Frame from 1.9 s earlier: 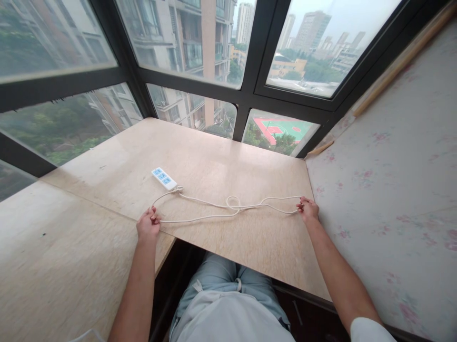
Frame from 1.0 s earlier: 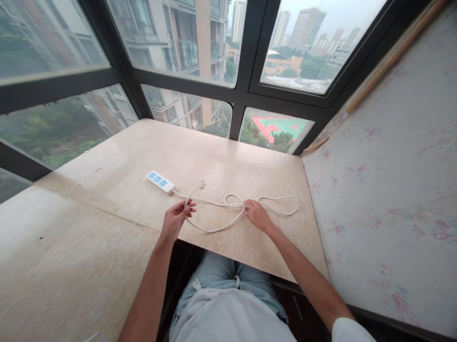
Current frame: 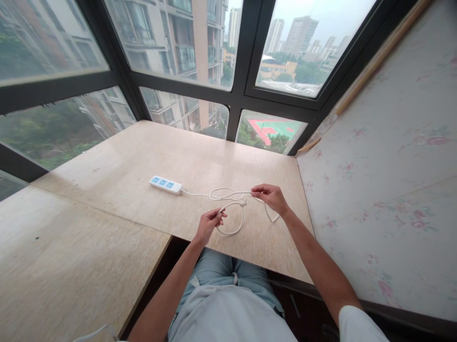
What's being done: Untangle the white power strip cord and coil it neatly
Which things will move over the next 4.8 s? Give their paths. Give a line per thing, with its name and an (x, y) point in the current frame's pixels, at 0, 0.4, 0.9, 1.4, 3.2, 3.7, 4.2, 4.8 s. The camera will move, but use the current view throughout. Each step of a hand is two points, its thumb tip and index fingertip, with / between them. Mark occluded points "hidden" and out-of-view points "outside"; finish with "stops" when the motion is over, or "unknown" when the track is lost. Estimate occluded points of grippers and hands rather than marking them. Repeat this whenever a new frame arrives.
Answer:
left hand: (224, 214)/(225, 210) (231, 221)/(227, 217) (245, 231)/(239, 221) (238, 220)/(239, 214) (236, 225)/(236, 234) unknown
right hand: (252, 194)/(252, 191) (246, 197)/(246, 193) (242, 205)/(242, 201) (241, 227)/(237, 225) (229, 195)/(228, 200) (198, 217)/(196, 220) (213, 207)/(212, 210) (229, 227)/(226, 219)

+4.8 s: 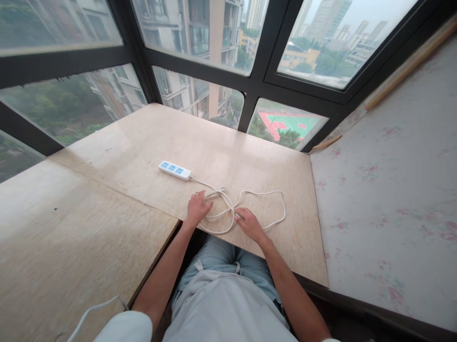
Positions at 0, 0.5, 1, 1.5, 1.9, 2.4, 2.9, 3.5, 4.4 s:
white power strip with cord: (175, 171) (176, 170) (174, 169) (174, 169) (174, 169) (178, 166) (186, 167) (195, 169) (201, 170)
left hand: (211, 201)/(205, 193) (205, 198)/(207, 198) (209, 204)/(211, 203) (226, 204)/(227, 204) (232, 201)/(231, 202) (239, 202)/(238, 205) (251, 211)/(249, 214) (261, 215)/(254, 209) (299, 231)/(293, 230)
right hand: (236, 217)/(233, 209) (249, 218)/(246, 216) (255, 190)/(255, 189) (257, 161)/(257, 163) (254, 169)/(256, 168) (259, 202)/(264, 194) (273, 213)/(279, 210) (307, 225)/(295, 221) unknown

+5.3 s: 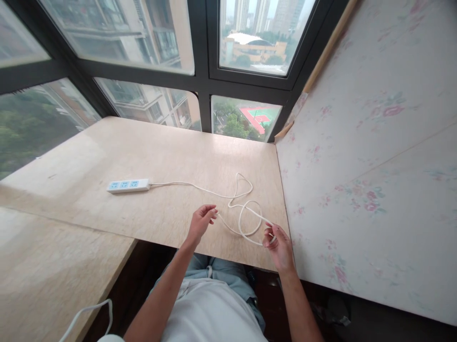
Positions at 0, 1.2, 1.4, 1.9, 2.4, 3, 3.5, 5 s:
left hand: (217, 211)/(216, 208) (217, 226)/(221, 209) (214, 221)/(219, 220) (193, 207)/(195, 205) (216, 215)/(219, 211) (224, 216)/(231, 219) (229, 223)/(232, 221) (219, 216)/(224, 222)
right hand: (273, 228)/(266, 224) (231, 219)/(234, 207) (234, 223)/(234, 211) (229, 222)/(232, 211) (229, 217)/(237, 205) (249, 223)/(249, 200) (222, 237)/(223, 215) (260, 241)/(259, 236)

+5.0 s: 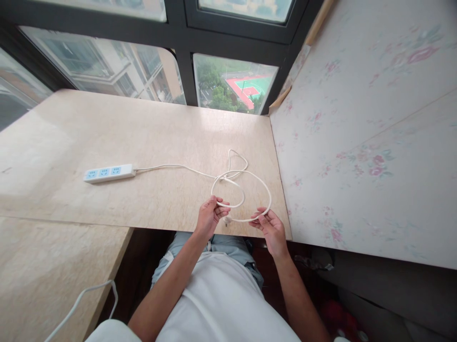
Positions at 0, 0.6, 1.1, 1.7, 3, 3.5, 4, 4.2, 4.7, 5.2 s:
white power strip with cord: (109, 174) (108, 173) (106, 172) (100, 172) (88, 177) (91, 178) (97, 177) (104, 177) (107, 177) (95, 178)
left hand: (217, 195)/(222, 201) (237, 218)/(238, 215) (237, 218)/(236, 210) (207, 201)/(212, 202) (164, 215)/(162, 226) (154, 214)/(151, 223) (144, 215)/(139, 224) (147, 215)/(142, 224) (153, 217)/(148, 225) (153, 222)/(149, 233)
right hand: (260, 215)/(258, 211) (257, 214)/(256, 208) (251, 218)/(254, 215) (236, 225)/(236, 221) (216, 193)/(217, 189) (231, 197)/(229, 199) (234, 200)/(236, 195) (235, 201)/(237, 197) (239, 199)/(240, 193) (150, 193)/(148, 177)

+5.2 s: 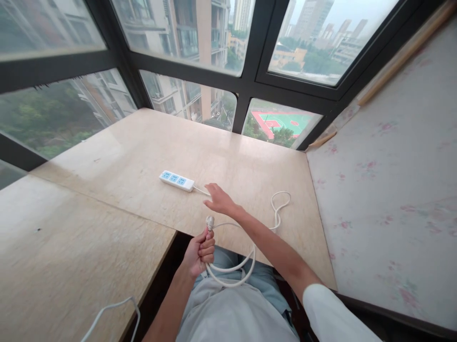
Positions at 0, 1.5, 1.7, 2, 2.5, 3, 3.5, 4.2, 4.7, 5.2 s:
white power strip with cord: (176, 181) (298, 143) (287, 153) (272, 161) (272, 169) (291, 168) (300, 171) (292, 172) (294, 174) (297, 174)
right hand: (206, 202)/(205, 187) (304, 152)/(307, 141) (294, 160)/(296, 150) (284, 169)/(285, 160) (281, 176)/(282, 168) (254, 186)/(246, 165) (270, 176)/(264, 179) (281, 188)/(274, 187) (274, 217)/(263, 213) (292, 216)/(276, 208)

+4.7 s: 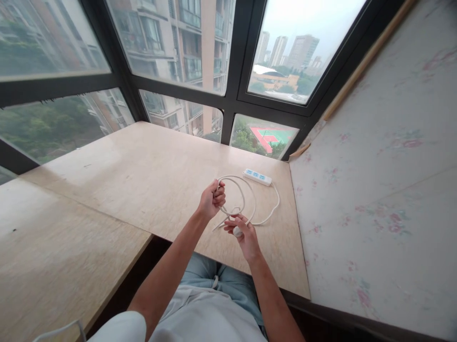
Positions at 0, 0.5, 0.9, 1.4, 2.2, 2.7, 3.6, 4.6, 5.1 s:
white power strip with cord: (258, 178) (257, 177) (256, 175) (254, 175) (251, 172) (250, 173) stops
left hand: (219, 179)/(223, 185) (223, 180)/(224, 189) (215, 188)/(222, 196) (206, 193)/(217, 197) (211, 180)/(203, 191) (234, 174)/(225, 186) (211, 167)/(211, 177) (211, 174)/(211, 167) (204, 201)/(213, 203)
right hand: (238, 218)/(232, 216) (255, 217)/(245, 211) (247, 209)/(243, 215) (245, 219)/(242, 226) (230, 218)/(226, 210) (211, 221)/(206, 207) (217, 217)/(209, 212) (213, 213)/(207, 217) (212, 209)/(206, 214)

